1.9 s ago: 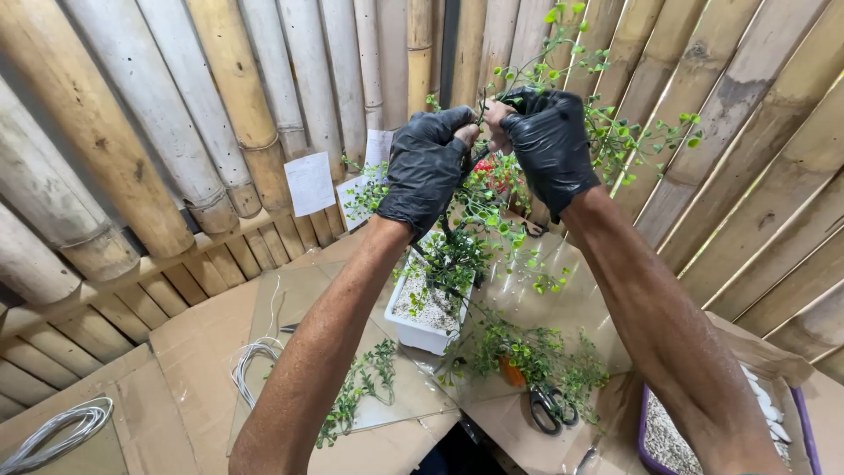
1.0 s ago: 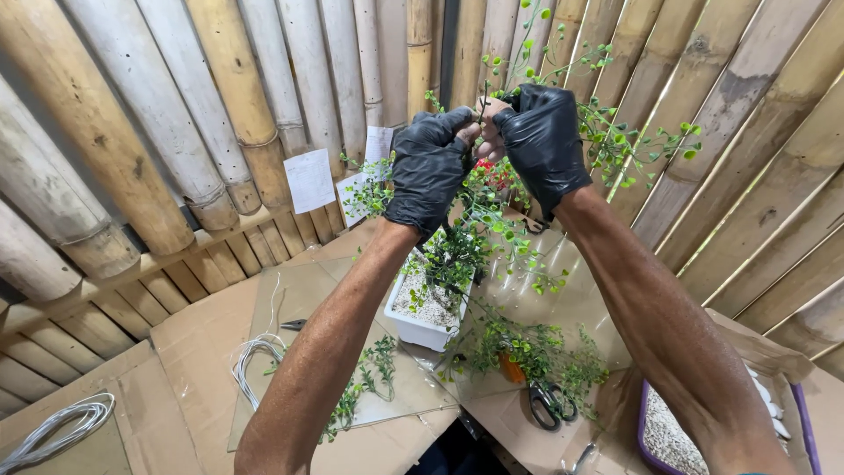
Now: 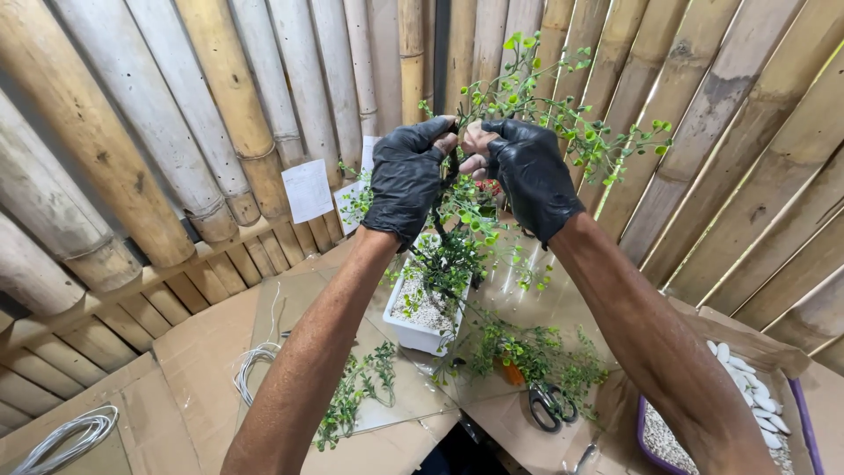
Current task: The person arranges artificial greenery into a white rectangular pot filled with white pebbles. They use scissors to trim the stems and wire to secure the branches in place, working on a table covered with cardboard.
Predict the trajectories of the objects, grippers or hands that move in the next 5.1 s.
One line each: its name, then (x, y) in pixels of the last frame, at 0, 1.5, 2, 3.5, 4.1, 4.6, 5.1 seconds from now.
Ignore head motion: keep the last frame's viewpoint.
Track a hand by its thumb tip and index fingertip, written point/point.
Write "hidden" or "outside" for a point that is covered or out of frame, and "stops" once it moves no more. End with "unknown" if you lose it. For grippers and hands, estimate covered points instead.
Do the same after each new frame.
left hand: (460, 128)/(457, 112) (459, 129)/(457, 118) (458, 128)/(456, 117) (372, 395)/(369, 381) (382, 443)/(386, 436) (387, 450)/(389, 442) (386, 452)/(386, 442)
right hand: (476, 130)/(468, 128) (464, 106)/(467, 118) (464, 113)/(464, 110) (614, 358)/(613, 347) (540, 404)/(542, 398) (497, 398)/(498, 392) (588, 332)/(596, 327)

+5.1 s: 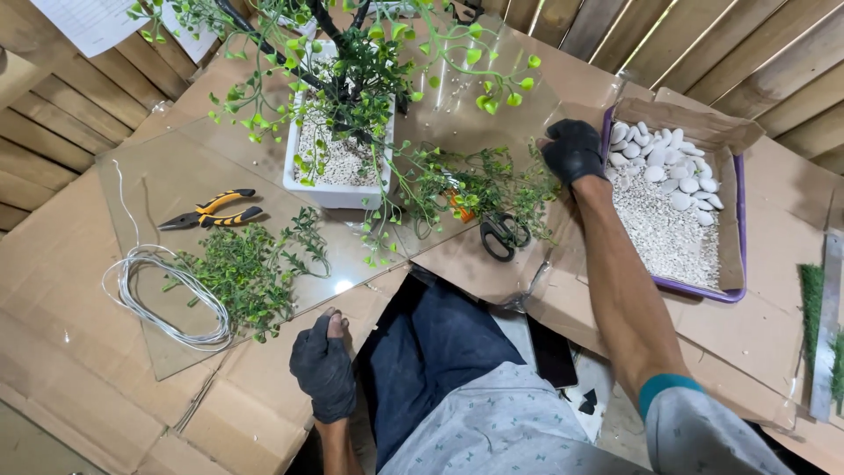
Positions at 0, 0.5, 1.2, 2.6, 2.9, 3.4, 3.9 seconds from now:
sprig with lime-green round leaves: hidden (543, 147) (583, 124) (308, 248) (254, 232) (264, 192) (82, 18)
left hand: (333, 322)/(330, 312) (334, 320)/(331, 312) (335, 319)/(330, 313) (425, 238)/(407, 245) (401, 235)/(411, 245) (418, 209)/(407, 211) (396, 157)/(373, 134)
right hand: (538, 139)/(547, 132) (543, 134)/(535, 120) (610, 110)/(618, 96) (452, 262)/(468, 238) (444, 236)/(470, 200) (461, 214)/(466, 192) (457, 160)/(461, 129)

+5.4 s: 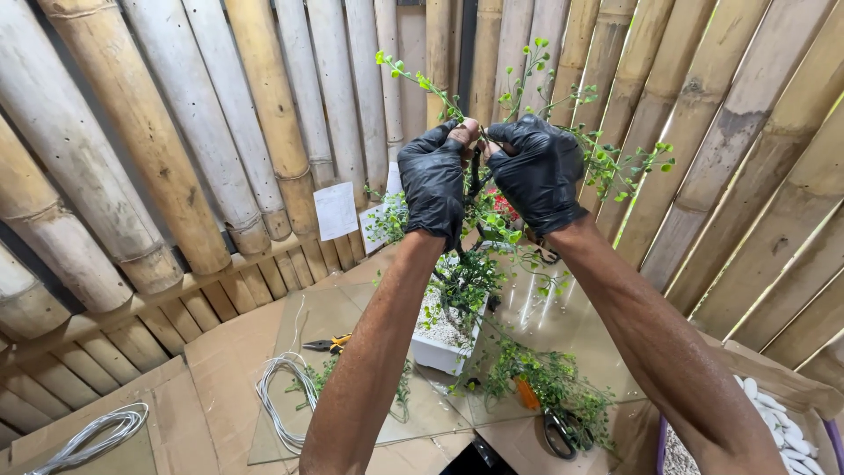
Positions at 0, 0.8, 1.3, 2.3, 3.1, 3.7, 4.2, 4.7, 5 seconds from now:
sprig with lime-green round leaves: (423, 83) (421, 89) (421, 90) (418, 108) (418, 106) (427, 97) (424, 103) (437, 98) (437, 98)
left hand: (475, 118)/(474, 125) (474, 124)/(473, 132) (476, 124)/(475, 133) (480, 125)/(478, 135) (478, 124)/(471, 129) (495, 123)/(480, 126) (487, 123)/(472, 127) (470, 134)/(464, 128) (427, 166)/(416, 145)
right hand: (481, 138)/(487, 130) (485, 137)/(487, 134) (483, 137)/(488, 134) (486, 138)/(488, 136) (486, 141)/(493, 137) (490, 138)/(490, 138) (486, 141)/(487, 141) (488, 143)/(500, 137) (526, 155)/(533, 150)

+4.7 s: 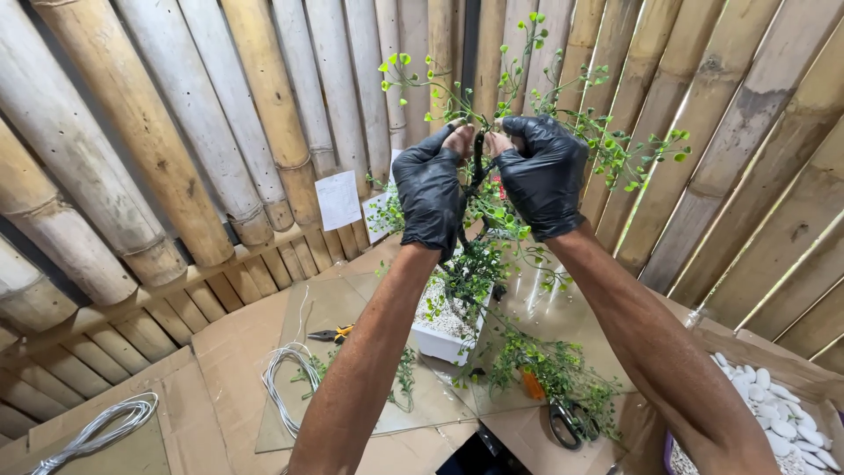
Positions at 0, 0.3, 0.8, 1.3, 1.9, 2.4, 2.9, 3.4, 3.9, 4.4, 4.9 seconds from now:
sprig with darker green round leaves: hidden hidden hidden hidden hidden hidden (598, 404) (593, 395) (588, 355) (567, 361) (541, 395)
left hand: (471, 120)/(465, 114) (425, 156)/(413, 133) (380, 400)/(372, 385) (398, 430)/(398, 432) (401, 438)/(403, 432) (397, 455)/(395, 445) (397, 447)/(396, 438) (398, 449)/(396, 439) (394, 451)/(392, 440) (465, 452)/(451, 434) (497, 433)/(508, 402)
right hand: (490, 129)/(503, 123) (530, 142)/(537, 137) (639, 339)/(633, 333) (564, 397)/(576, 380) (563, 402)/(572, 386) (598, 393)/(603, 385) (605, 359)/(605, 350) (606, 382)/(603, 396) (594, 350)/(593, 348) (599, 378)/(597, 369) (581, 434)/(573, 430)

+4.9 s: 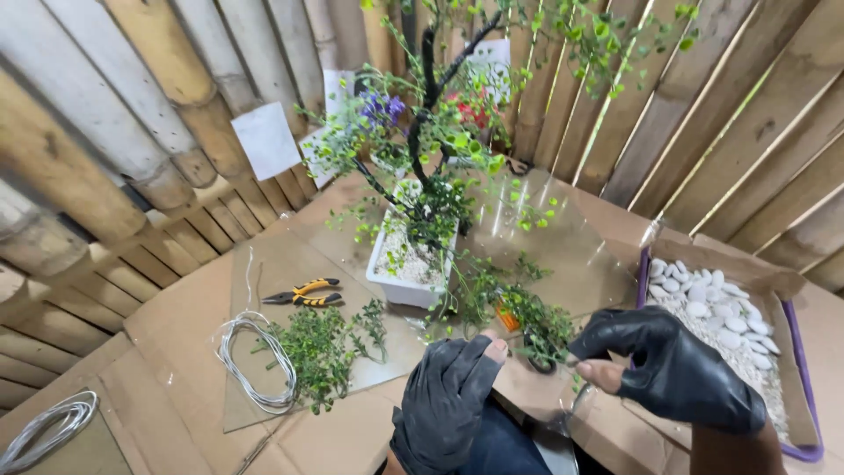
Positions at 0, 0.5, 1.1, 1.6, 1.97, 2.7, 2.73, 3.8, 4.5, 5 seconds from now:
sprig with darker green round leaves: (541, 336) (525, 228) (546, 209) (615, 131) (609, 50) outside outside outside outside outside
left hand: (490, 374)/(500, 343) (496, 289)/(503, 278) (517, 239)/(535, 264) (521, 183)/(540, 194) (510, 122)/(525, 134) (452, 19)/outside (452, 18)/outside (448, 9)/(446, 4) (452, 1)/(452, 5) (448, 9)/outside
right hand: (580, 365)/(570, 361) (636, 255)/(624, 224) (541, 270)/(537, 239) (517, 210)/(542, 169) (517, 139)/(546, 110) outside outside outside outside outside

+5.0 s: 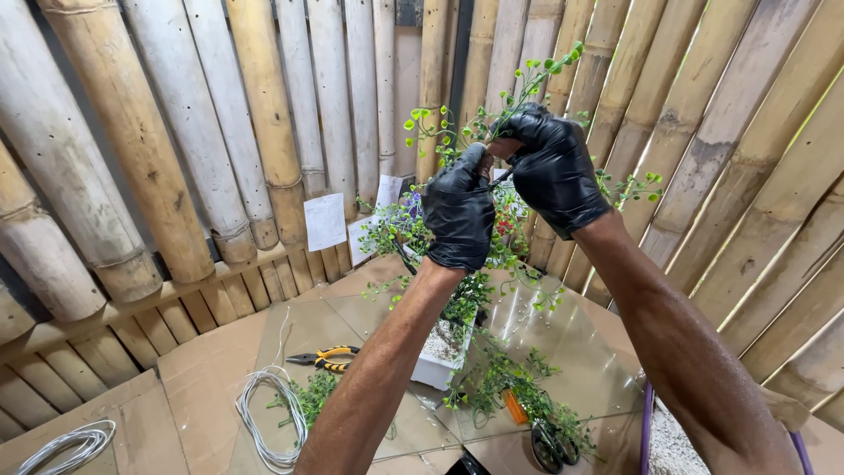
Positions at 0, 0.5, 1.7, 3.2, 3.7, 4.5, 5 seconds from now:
sprig with darker green round leaves: (530, 87) (535, 88) (536, 134) (542, 167) stops
left hand: (491, 152)/(484, 144) (487, 158)/(485, 147) (490, 163)/(486, 155) (371, 449)/(368, 450) (372, 463)/(373, 462) stops
right hand: (482, 141)/(489, 139) (484, 144)/(492, 141) (478, 143)/(488, 136) (557, 412)/(561, 403) (543, 433)/(550, 422) (541, 439)/(551, 425) (539, 439)/(551, 424)

